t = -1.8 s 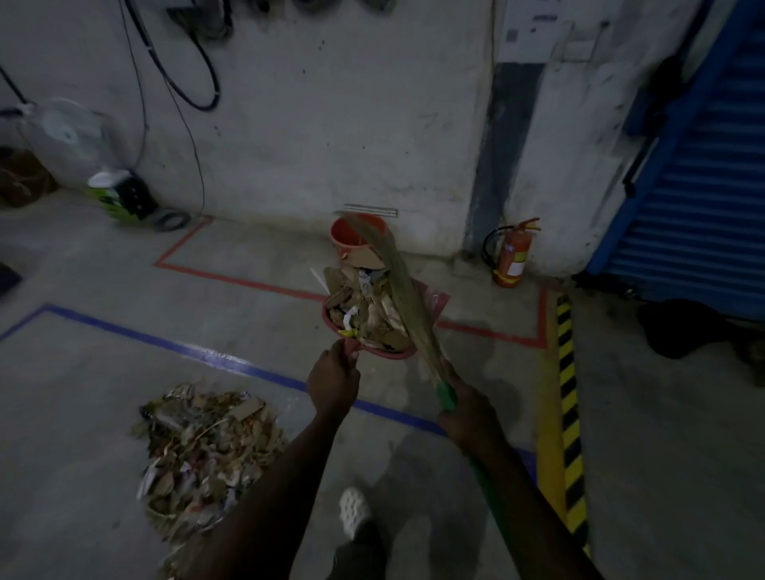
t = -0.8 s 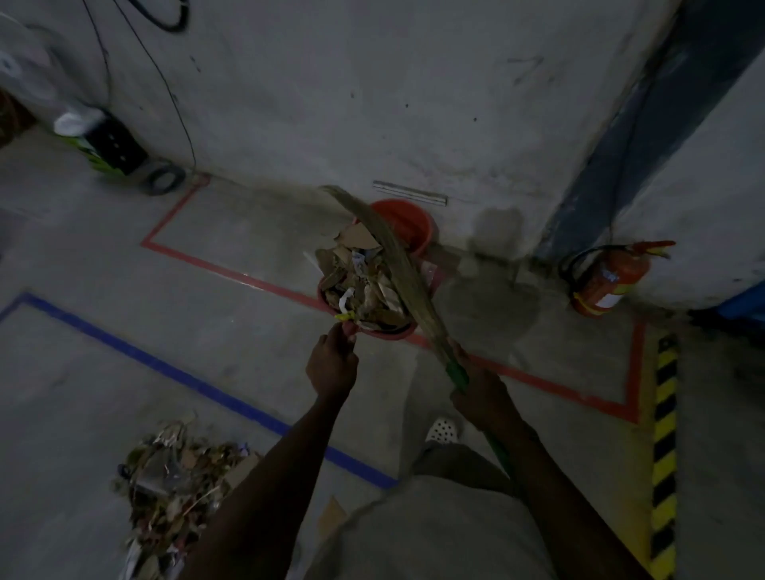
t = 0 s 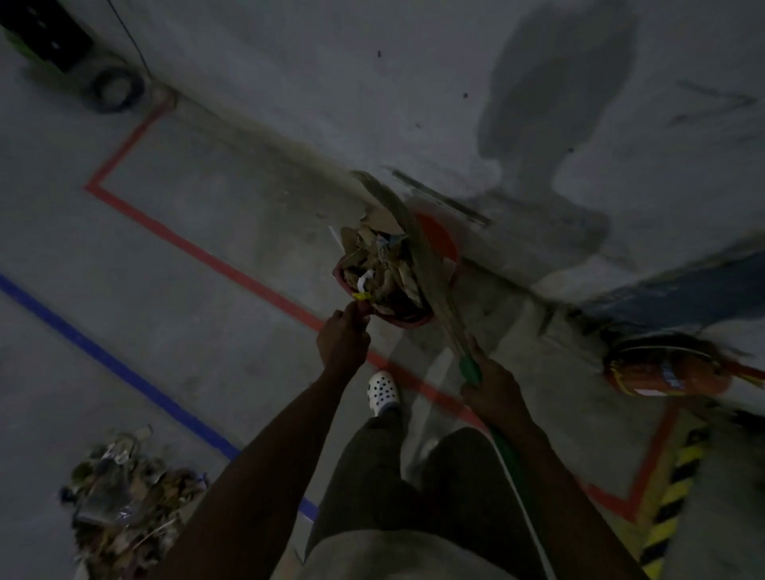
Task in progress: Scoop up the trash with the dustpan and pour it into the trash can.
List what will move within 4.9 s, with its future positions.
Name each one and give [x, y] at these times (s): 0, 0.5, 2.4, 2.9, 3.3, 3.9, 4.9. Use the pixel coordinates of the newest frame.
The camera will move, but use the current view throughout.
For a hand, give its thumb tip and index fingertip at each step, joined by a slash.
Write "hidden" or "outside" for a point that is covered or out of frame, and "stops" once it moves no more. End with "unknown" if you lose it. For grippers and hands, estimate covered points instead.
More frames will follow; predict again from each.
red plastic dustpan: [385, 287] [397, 274] [323, 325] [310, 327] [262, 403] outside outside
grass broom with green handle: [465, 356] [452, 304] [418, 320] [413, 322] [335, 358] outside outside
left hand: [363, 318]/[359, 306] [382, 281]/[379, 278] [318, 356]/[307, 353] [305, 359]/[294, 357] [280, 438]/[270, 439] outside outside
right hand: [468, 390]/[473, 331] [451, 322]/[461, 289] [412, 334]/[412, 330] [401, 337]/[404, 334] [346, 381]/[325, 368] outside outside

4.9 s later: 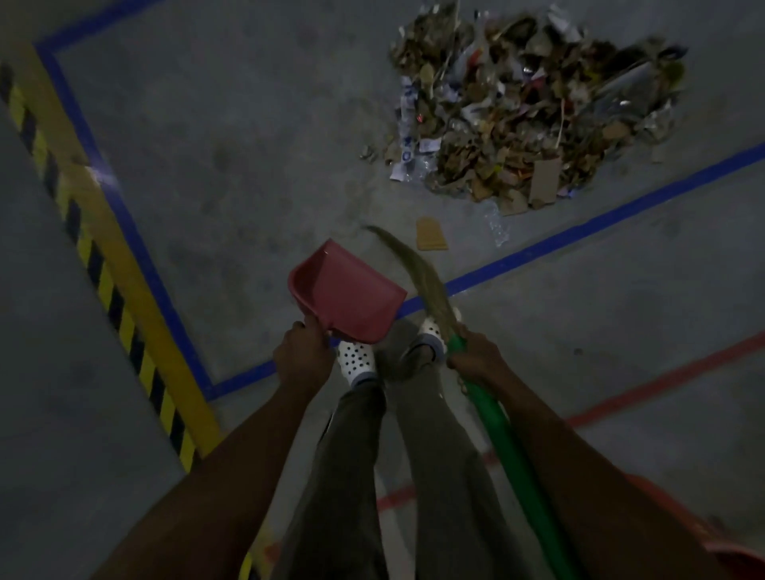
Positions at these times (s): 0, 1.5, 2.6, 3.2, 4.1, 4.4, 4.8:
red plastic dustpan: [347, 293] [338, 225] [274, 144] [291, 132] [369, 151] [386, 149] [384, 151]
grass broom with green handle: [457, 347] [408, 233] [347, 189] [347, 200] [394, 248] [380, 226] [370, 241]
pile of paper and cardboard scraps: [526, 108] [526, 108] [526, 108] [526, 108] [526, 108] [522, 97] [509, 99]
left hand: [326, 347]/[315, 330] [317, 264]/[308, 253] [244, 179]/[236, 165] [252, 156]/[247, 142] [330, 151]/[334, 140] [355, 144]/[360, 135] [359, 142]/[361, 130]
right hand: [447, 355]/[458, 329] [397, 231]/[398, 218] [327, 197]/[342, 181] [333, 213]/[366, 181] [379, 247]/[409, 251] [365, 227]/[396, 223] [358, 242]/[389, 241]

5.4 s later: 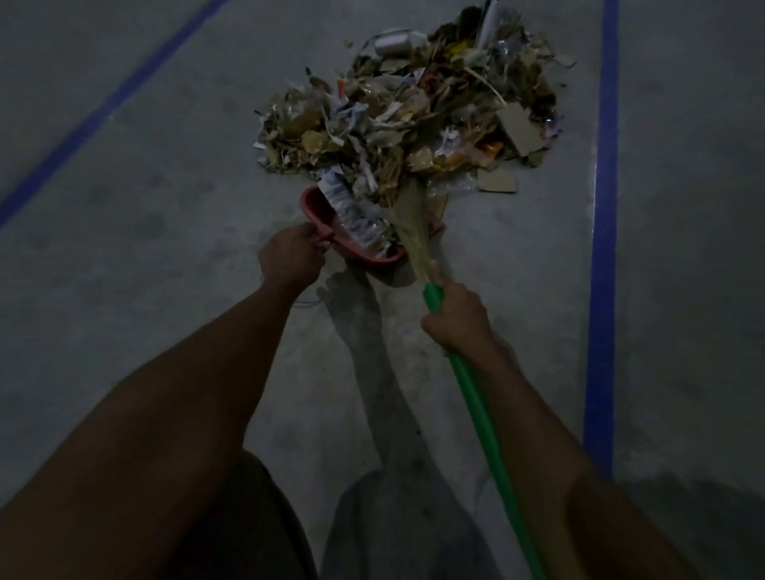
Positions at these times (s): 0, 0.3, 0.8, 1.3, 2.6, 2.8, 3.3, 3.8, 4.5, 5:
grass broom with green handle: [438, 305] [450, 344] [456, 241] [419, 295] [487, 268] [448, 254] [432, 309] [452, 264] [529, 270] [419, 208]
left hand: [320, 245]/[318, 235] [319, 248]/[315, 234] [323, 235]/[307, 222] [313, 246]/[307, 238] [312, 249]/[300, 239] [312, 250]/[300, 240] [310, 251]/[299, 239] [305, 252]/[296, 242] [320, 252]/[303, 244] [313, 251]/[299, 246]
right hand: [423, 325]/[436, 262] [438, 382]/[473, 307] [445, 262]/[469, 210] [414, 327]/[422, 265] [471, 301]/[500, 234] [442, 282]/[454, 217] [434, 347]/[444, 311] [448, 298]/[462, 260] [540, 312]/[530, 249] [412, 230]/[426, 187]

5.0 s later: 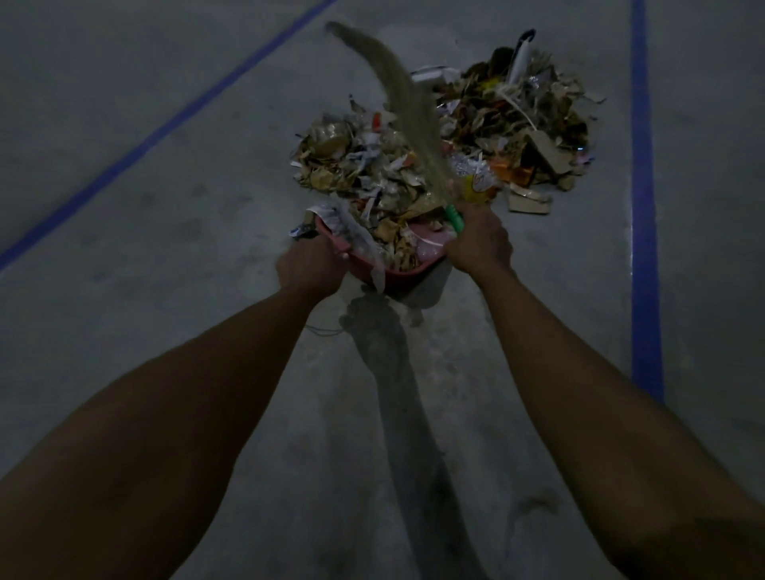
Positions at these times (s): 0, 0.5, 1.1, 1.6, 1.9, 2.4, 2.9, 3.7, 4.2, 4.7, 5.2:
red plastic dustpan: [385, 245] [377, 241] [379, 249] [378, 246] [385, 246] [406, 233] [412, 237] hidden hidden hidden hidden
grass broom with green handle: [452, 215] [437, 243] [504, 252] [461, 266] [461, 298] [511, 265] [468, 310] hidden hidden hidden hidden
pile of paper and cardboard scraps: [452, 134] [449, 137] [459, 139] [456, 140] [459, 143] [464, 133] [536, 93] stops
left hand: [344, 251]/[330, 247] [339, 250]/[333, 248] [343, 253]/[322, 250] [341, 250]/[327, 249] [341, 248]/[330, 242] [358, 239]/[349, 229] [366, 229]/[358, 221] unknown
right hand: [443, 236]/[459, 195] [442, 267]/[443, 230] [513, 291]/[505, 220] [463, 294]/[464, 247] [465, 325]/[454, 271] [505, 298]/[515, 223] [464, 347]/[473, 282] unknown

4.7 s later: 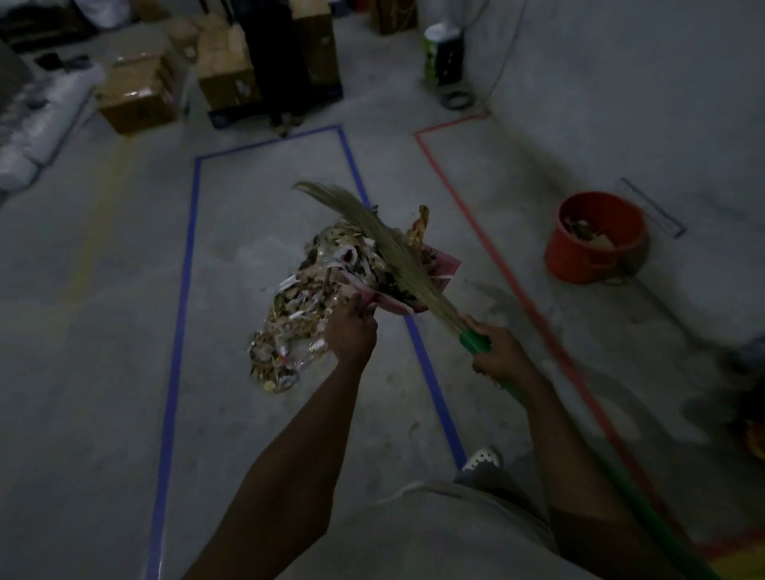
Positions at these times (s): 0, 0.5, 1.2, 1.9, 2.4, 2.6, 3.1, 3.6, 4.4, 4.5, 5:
red plastic dustpan: [402, 276] [524, 203] [603, 121] [662, 104] [638, 130] [628, 144] [612, 180] [609, 185] [621, 140] [619, 137] [549, 142]
grass broom with green handle: [469, 337] [583, 266] [631, 178] [678, 153] [663, 157] [650, 169] [635, 198] [638, 198] [655, 167] [658, 166] [608, 155]
left hand: [371, 303]/[361, 295] [496, 216]/[485, 208] [570, 132]/[566, 133] [626, 110]/[628, 108] [612, 127]/[614, 126] [604, 139]/[603, 141] [600, 178]/[595, 180] [599, 180]/[592, 179] [610, 144]/[601, 146] [608, 143]/[597, 145] [547, 150]/[537, 157]
right hand: [484, 366]/[461, 311] [590, 295]/[585, 239] [620, 198]/[637, 160] [665, 171]/[687, 140] [653, 165]/[666, 152] [641, 174]/[653, 167] [630, 199]/[644, 197] [630, 201]/[650, 199] [647, 171]/[662, 169] [653, 172]/[665, 169] [615, 166]/[604, 150]

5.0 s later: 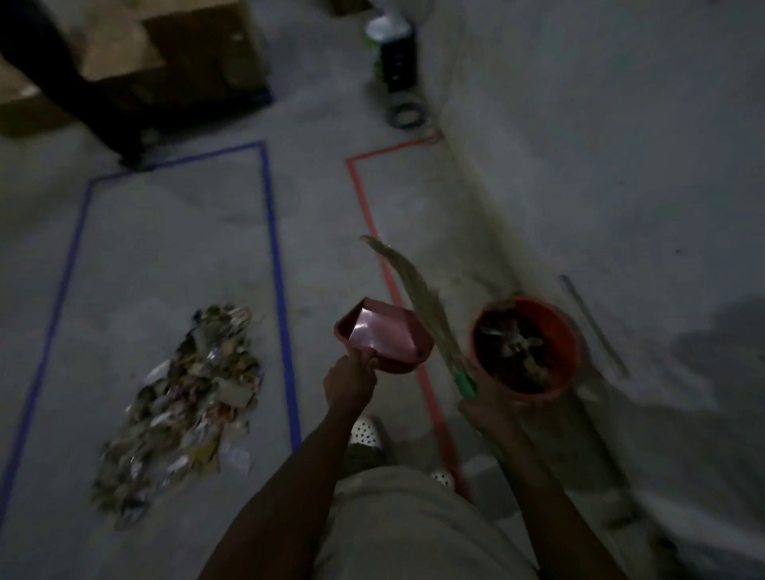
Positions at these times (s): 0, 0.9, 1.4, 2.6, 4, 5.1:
red plastic dustpan: [384, 335] [29, 570] outside [88, 570] [94, 565] [91, 575]
grass broom with green handle: [461, 377] [166, 470] [102, 473] [134, 476] [111, 510] [108, 562]
left hand: [374, 357]/[366, 356] outside outside outside outside outside
right hand: [464, 408]/[462, 361] [184, 486]/[156, 452] [109, 486]/[104, 452] [129, 487]/[129, 466] [120, 521]/[104, 499] [115, 571]/[103, 549]

